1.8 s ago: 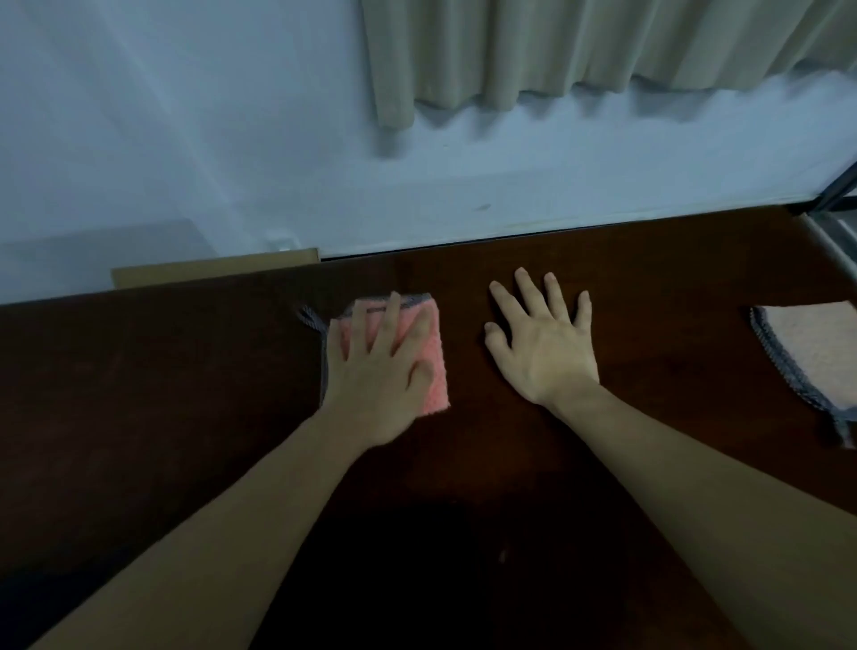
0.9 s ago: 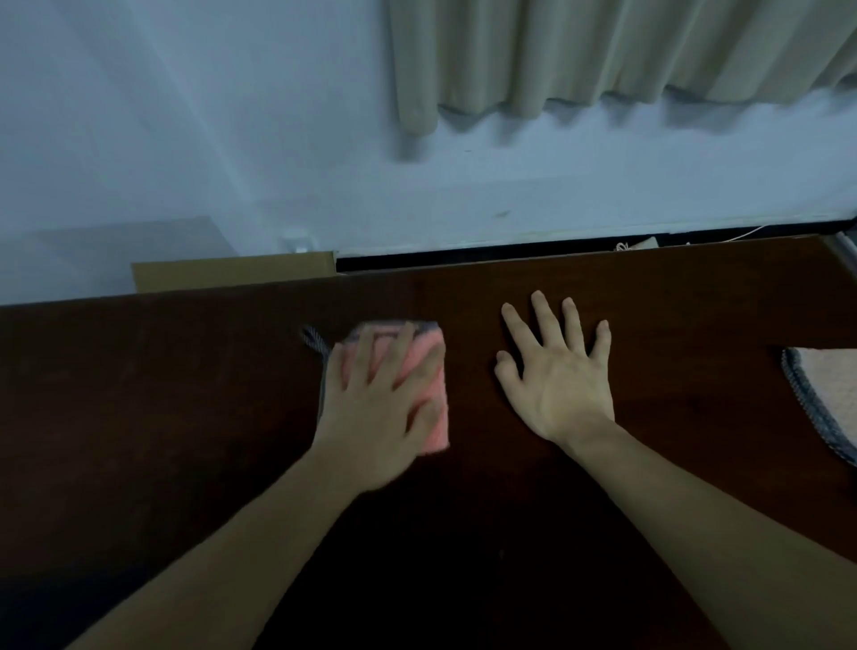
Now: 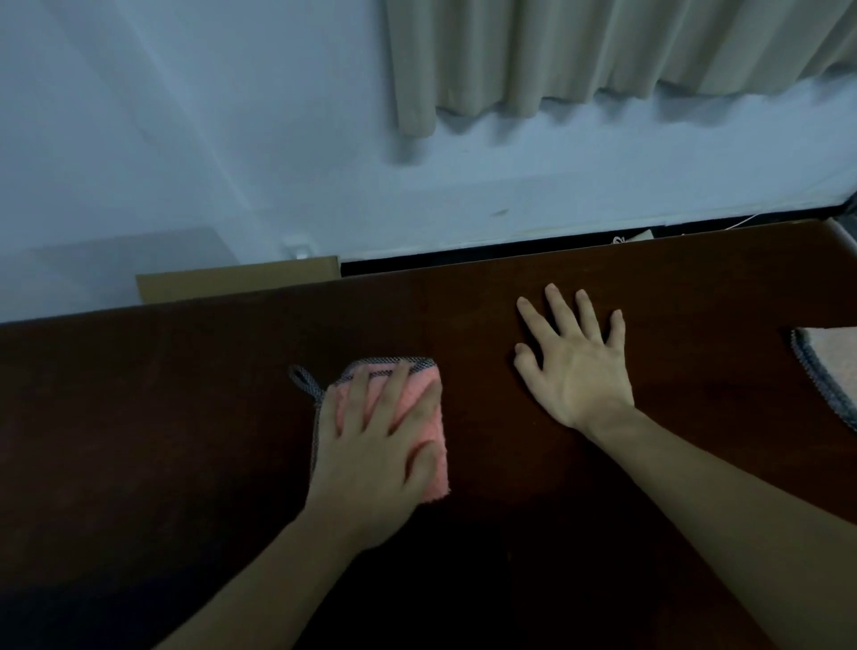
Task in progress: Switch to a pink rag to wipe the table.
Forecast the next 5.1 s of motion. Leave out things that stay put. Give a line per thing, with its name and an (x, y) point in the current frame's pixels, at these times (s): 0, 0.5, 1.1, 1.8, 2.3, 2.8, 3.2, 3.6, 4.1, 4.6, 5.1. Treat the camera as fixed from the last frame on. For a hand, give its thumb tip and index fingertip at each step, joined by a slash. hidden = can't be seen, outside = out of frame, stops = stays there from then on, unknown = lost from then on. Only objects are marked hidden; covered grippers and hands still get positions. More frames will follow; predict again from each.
pink rag with gray trim: (382, 432) (378, 392) (380, 362) (336, 371) (318, 378) (310, 355) (313, 319) (291, 370) (296, 364) (299, 321) (270, 440)
left hand: (439, 444)/(435, 375) (428, 386)/(418, 331) (423, 352)/(422, 303) (382, 376)/(374, 317) (361, 388)/(365, 329) (350, 369)/(355, 310) (356, 325)/(350, 275) (325, 384)/(341, 324) (337, 374)/(339, 316) (340, 324)/(334, 276) (310, 465)/(330, 395)
right hand: (517, 340)/(523, 296) (520, 342)/(524, 297) (520, 341)/(525, 296) (426, 364)/(430, 318) (418, 373)/(426, 330) stops

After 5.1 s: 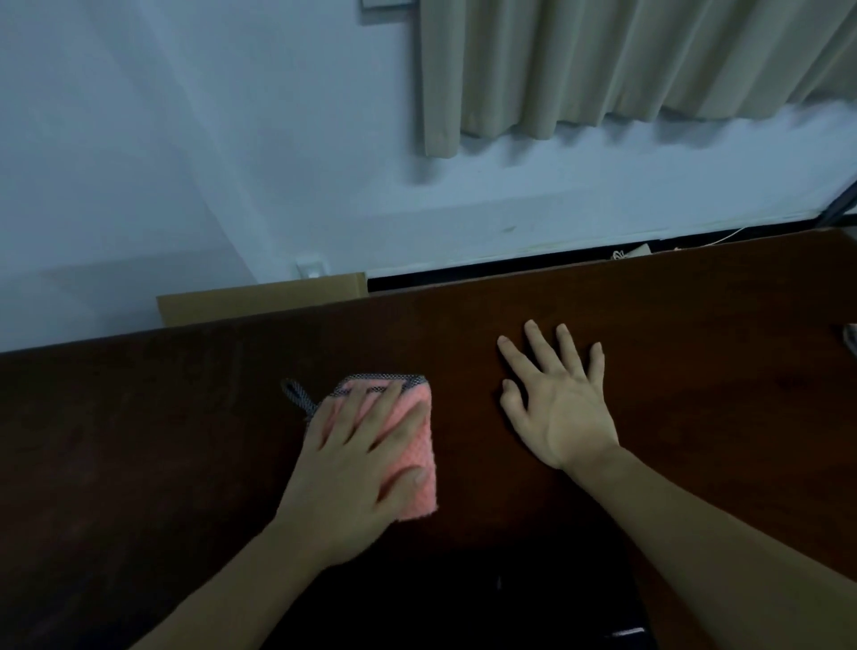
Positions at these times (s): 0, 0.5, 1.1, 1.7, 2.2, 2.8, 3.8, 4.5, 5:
pink rag with gray trim: (374, 448) (379, 396) (362, 363) (322, 438) (306, 378) (279, 341) (271, 499) (224, 481) (203, 381)
left hand: (421, 470)/(423, 401) (426, 396)/(406, 336) (409, 362)/(389, 313) (372, 452)/(373, 385) (348, 380)/(348, 329) (320, 342)/(313, 296) (331, 511)/(326, 431) (270, 490)/(279, 416) (242, 383)/(243, 330)
right hand: (507, 378)/(501, 335) (502, 378)/(500, 335) (503, 378)/(500, 333) (416, 395)/(422, 346) (413, 399)/(420, 349) (412, 401)/(420, 350) (415, 397)/(421, 349) (412, 395)/(420, 349) (305, 422)/(324, 369)

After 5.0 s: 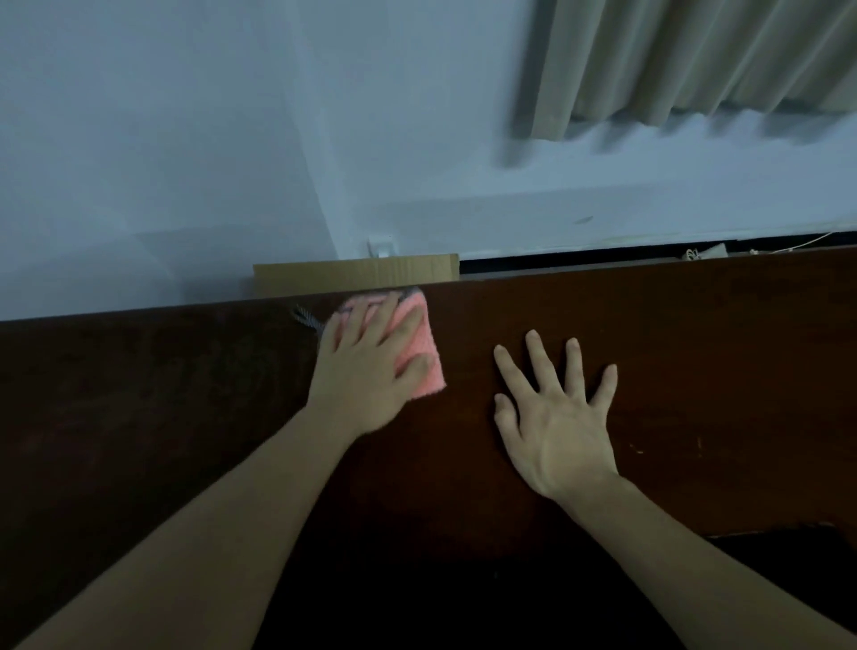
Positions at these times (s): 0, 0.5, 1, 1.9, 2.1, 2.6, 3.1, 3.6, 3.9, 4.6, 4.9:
pink rag with gray trim: (382, 347) (373, 439) (366, 326) (383, 477) (377, 504) (331, 475) (324, 352) (309, 409) (295, 327) (265, 377) (269, 426)
left hand: (427, 351)/(415, 300) (422, 472)/(436, 402) (412, 330)/(401, 282) (442, 480)/(425, 407) (435, 520)/(434, 439) (387, 484)/(386, 409) (368, 353)/(364, 302) (348, 440)/(368, 374) (337, 328)/(336, 279) (308, 377)/(304, 322) (323, 426)/(314, 362)
right hand: (502, 395)/(501, 344) (498, 395)/(501, 344) (500, 396)/(500, 344) (497, 392)/(499, 343) (498, 394)/(501, 344) (491, 391)/(493, 343) (415, 407)/(423, 353) (413, 404)/(425, 354) (412, 405)/(422, 354) (410, 407)/(424, 355) (415, 401)/(422, 352)

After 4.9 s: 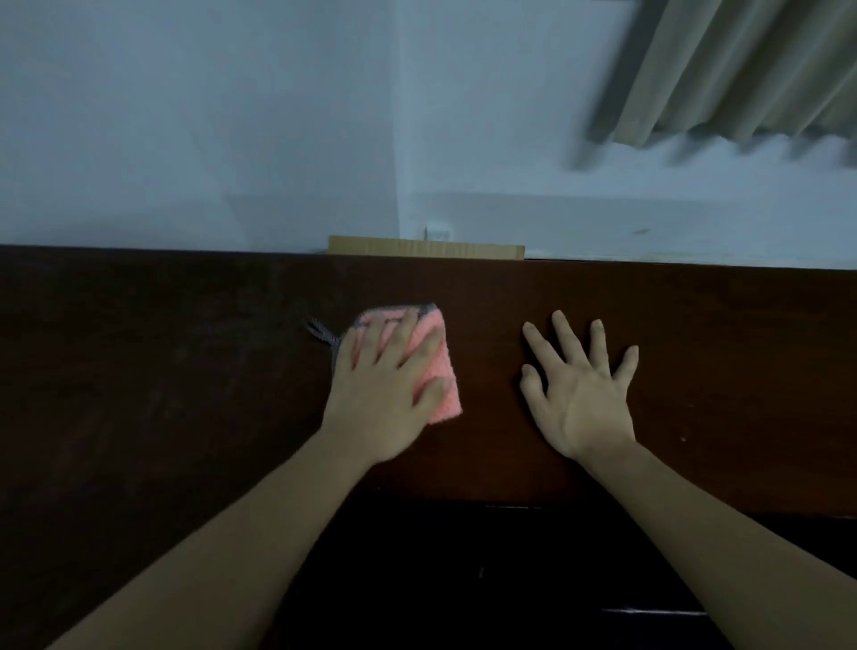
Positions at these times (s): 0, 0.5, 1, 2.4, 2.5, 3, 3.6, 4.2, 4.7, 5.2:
pink rag with gray trim: (396, 367) (408, 360) (432, 437) (340, 295) (329, 335) (315, 286) (314, 397) (329, 457) (331, 371) (318, 419)
left hand: (445, 373)/(439, 316) (453, 365)/(442, 312) (492, 453)/(484, 382) (379, 297)/(379, 255) (370, 342)/(377, 293) (354, 285)/(352, 244) (360, 414)/(371, 351) (380, 492)/(388, 422) (378, 367)/(362, 315) (372, 425)/(360, 359)
right hand: (525, 363)/(529, 322) (528, 366)/(532, 320) (526, 364)/(530, 319) (433, 360)/(446, 319) (432, 361)/(447, 320) (435, 363)/(449, 323) stops

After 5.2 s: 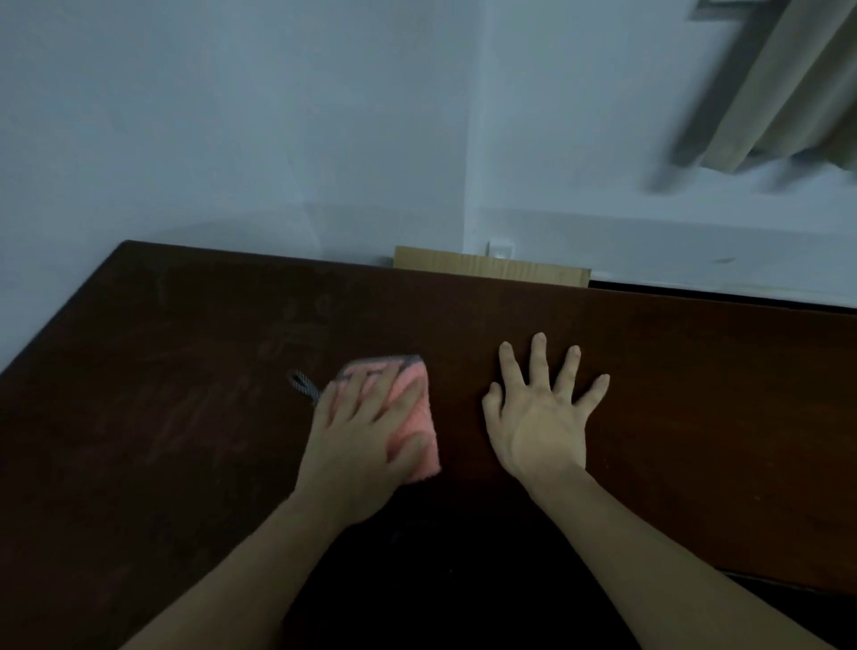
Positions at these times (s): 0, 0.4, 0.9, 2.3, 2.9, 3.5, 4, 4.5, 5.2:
pink rag with gray trim: (376, 421) (373, 405) (344, 311) (294, 345) (302, 464) (296, 437) (298, 338) (247, 428) (243, 376)
left hand: (425, 433)/(419, 369) (419, 416)/(421, 358) (377, 318)/(382, 276) (331, 351)/(337, 302) (348, 490)/(361, 430) (342, 447)/(347, 387) (333, 341)/(332, 297) (281, 459)/(309, 397) (267, 403)/(300, 354)
right hand: (494, 380)/(508, 338) (488, 380)/(501, 336) (406, 368)/(427, 332) (401, 367)/(425, 330) (408, 368)/(425, 327) (406, 370)/(426, 326) (406, 369)/(424, 326) (341, 353)/(357, 311) (326, 353)/(359, 319)

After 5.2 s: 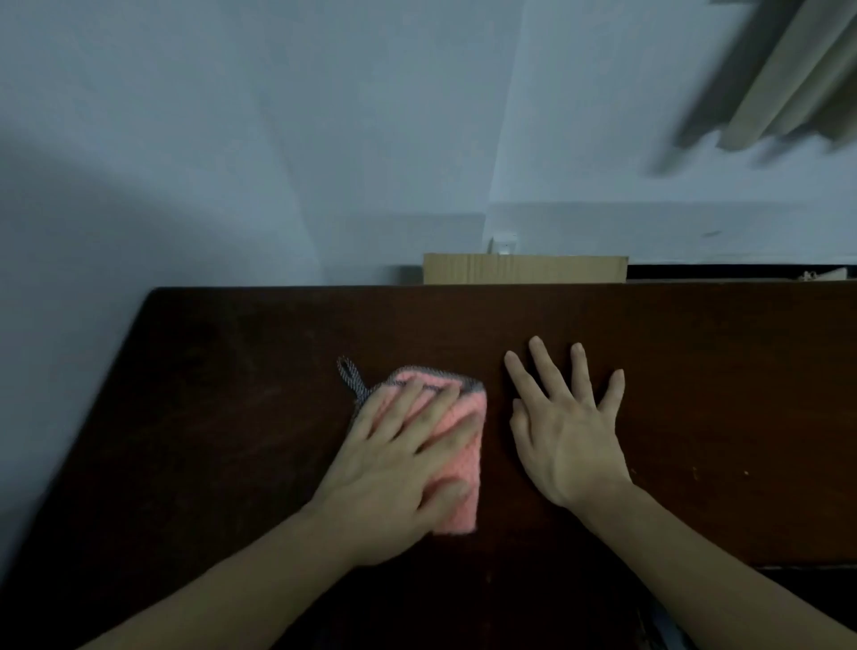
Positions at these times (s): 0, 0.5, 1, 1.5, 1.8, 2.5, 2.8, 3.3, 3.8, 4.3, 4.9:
pink rag with gray trim: (418, 448) (371, 340) (357, 414) (398, 538) (353, 407) (332, 412) (348, 496) (318, 352) (315, 426) (269, 355) (223, 342)
left hand: (467, 479)/(479, 408) (416, 340)/(402, 293) (411, 419)/(397, 356) (458, 565)/(450, 479) (396, 399)/(368, 345) (381, 403)/(354, 346) (404, 507)/(399, 429) (367, 353)/(358, 303) (357, 452)/(375, 381) (314, 349)/(305, 300) (265, 336)/(256, 290)
right hand: (515, 402)/(509, 352) (513, 401)/(510, 354) (516, 402)/(513, 352) (514, 402)/(513, 352) (512, 399)/(510, 348) (513, 403)/(513, 350) (508, 399)/(509, 349) (435, 400)/(436, 350) stops

